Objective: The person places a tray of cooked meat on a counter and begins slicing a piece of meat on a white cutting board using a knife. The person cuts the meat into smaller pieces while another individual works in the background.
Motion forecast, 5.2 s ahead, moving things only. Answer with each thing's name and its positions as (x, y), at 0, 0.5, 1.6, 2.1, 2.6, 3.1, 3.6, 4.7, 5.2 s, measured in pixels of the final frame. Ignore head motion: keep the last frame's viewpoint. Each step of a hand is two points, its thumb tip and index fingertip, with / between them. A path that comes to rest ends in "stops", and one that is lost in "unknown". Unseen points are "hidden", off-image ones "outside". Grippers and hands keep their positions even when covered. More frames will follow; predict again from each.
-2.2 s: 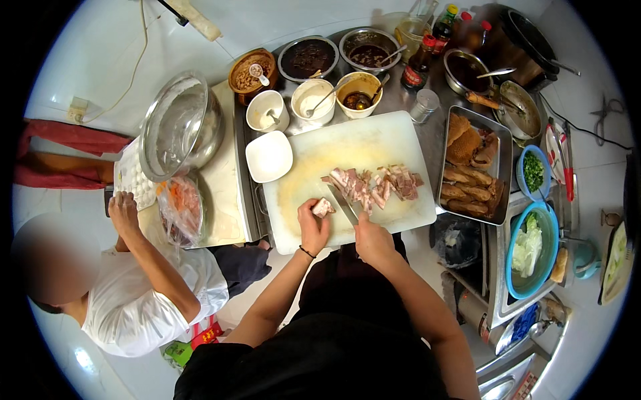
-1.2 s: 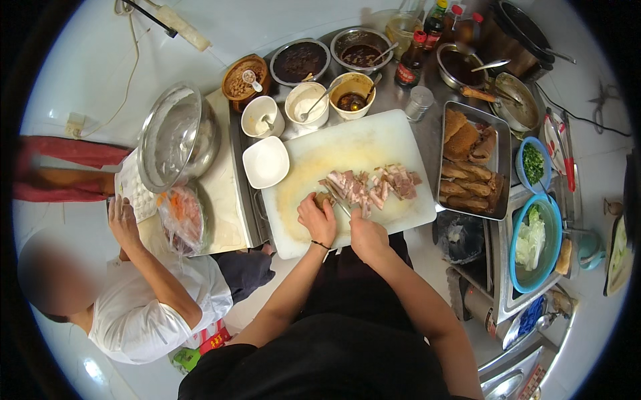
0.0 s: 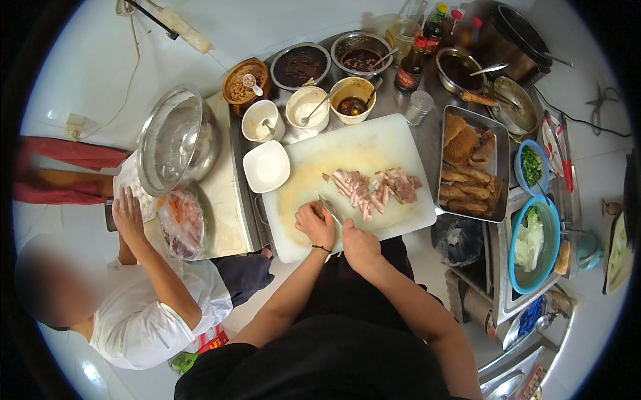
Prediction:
steel cleaver: (330, 209) (324, 189) (329, 208) (327, 189) (343, 186) (336, 208) (333, 212) (330, 205) (332, 214)
right hand: (350, 237)/(352, 232) (342, 214)/(345, 209) (351, 235)/(353, 229) (341, 214)/(346, 208) (355, 207)/(363, 203) (354, 232)/(361, 226) (357, 239)/(358, 231) (352, 233)/(353, 223) (352, 240)/(354, 234)

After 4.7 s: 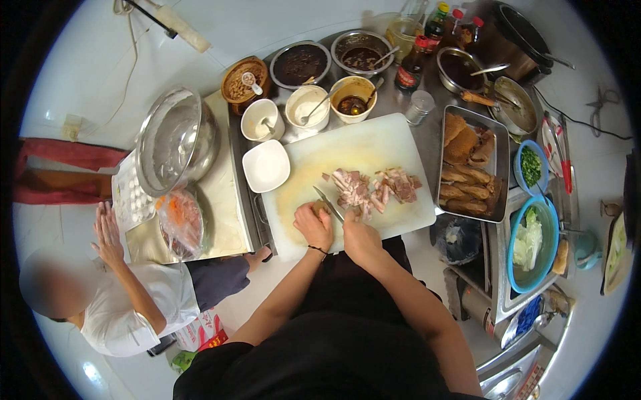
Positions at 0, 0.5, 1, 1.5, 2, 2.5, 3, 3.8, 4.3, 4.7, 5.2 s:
steel cleaver: (329, 204) (331, 213) (320, 190) (328, 210) (316, 193) (334, 198) (329, 212) (325, 207) (321, 209) (323, 193) (332, 206)
right hand: (351, 232)/(352, 222) (351, 240)/(353, 233) (336, 214)/(339, 210) (349, 236)/(350, 226) (321, 212)/(331, 214) (355, 223)/(356, 215) (348, 238)/(351, 229) (345, 236)/(349, 226) (338, 234)/(341, 229) (336, 214)/(342, 208) (351, 233)/(354, 225)

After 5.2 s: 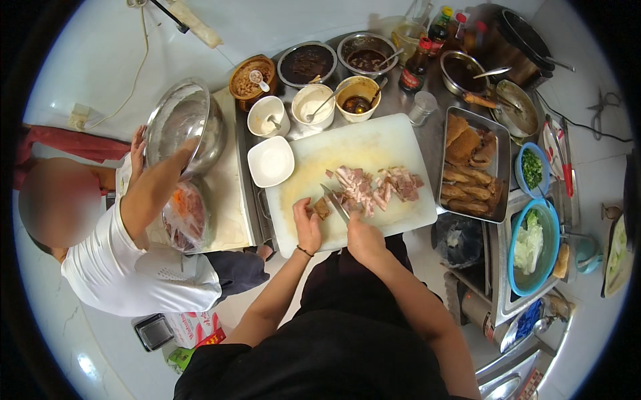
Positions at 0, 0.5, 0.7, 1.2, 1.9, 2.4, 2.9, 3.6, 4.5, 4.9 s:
steel cleaver: (335, 202) (332, 207) (341, 201) (333, 206) (330, 205) (326, 198) (325, 188) (329, 207) (325, 196) (324, 203)
left hand: (317, 216)/(311, 199) (319, 220)/(315, 208) (323, 219)/(321, 210) (318, 204)/(315, 199) stops
right hand: (354, 230)/(357, 221) (357, 231)/(357, 217) (362, 227)/(364, 211) (351, 234)/(354, 222) (348, 235)/(350, 228) (340, 228)/(343, 221) (335, 218)/(341, 211) (345, 234)/(348, 226) (341, 222)/(344, 213) (342, 230)/(345, 221)

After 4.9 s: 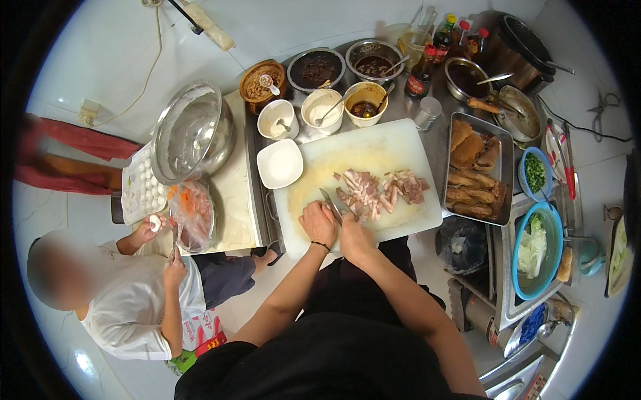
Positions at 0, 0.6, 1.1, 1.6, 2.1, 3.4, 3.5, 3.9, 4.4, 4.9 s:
steel cleaver: (332, 206) (327, 199) (331, 206) (328, 206) (322, 195) (374, 221) (375, 219) (382, 200) (390, 177) (438, 173)
small chunk of cooked pork: (325, 207) (324, 206) (324, 206) (322, 206) (320, 205) hidden hidden (320, 213) (318, 206) (376, 198)
left hand: (325, 207)/(322, 204) (325, 208)/(322, 206) (321, 207)/(317, 203) (322, 207)/(319, 204) (321, 206)/(315, 204) (354, 185)/(357, 171) (347, 179)/(348, 164) (375, 184)/(371, 168) (331, 219)/(329, 200) (384, 199)/(375, 184)
right hand: (349, 233)/(352, 224) (337, 225)/(345, 218) (350, 236)/(351, 226) (343, 235)/(347, 225) (327, 220)/(334, 216) (399, 233)/(402, 227) (400, 234)/(404, 228) (429, 212)/(437, 208) (388, 207)/(399, 201) (436, 200)/(443, 194)

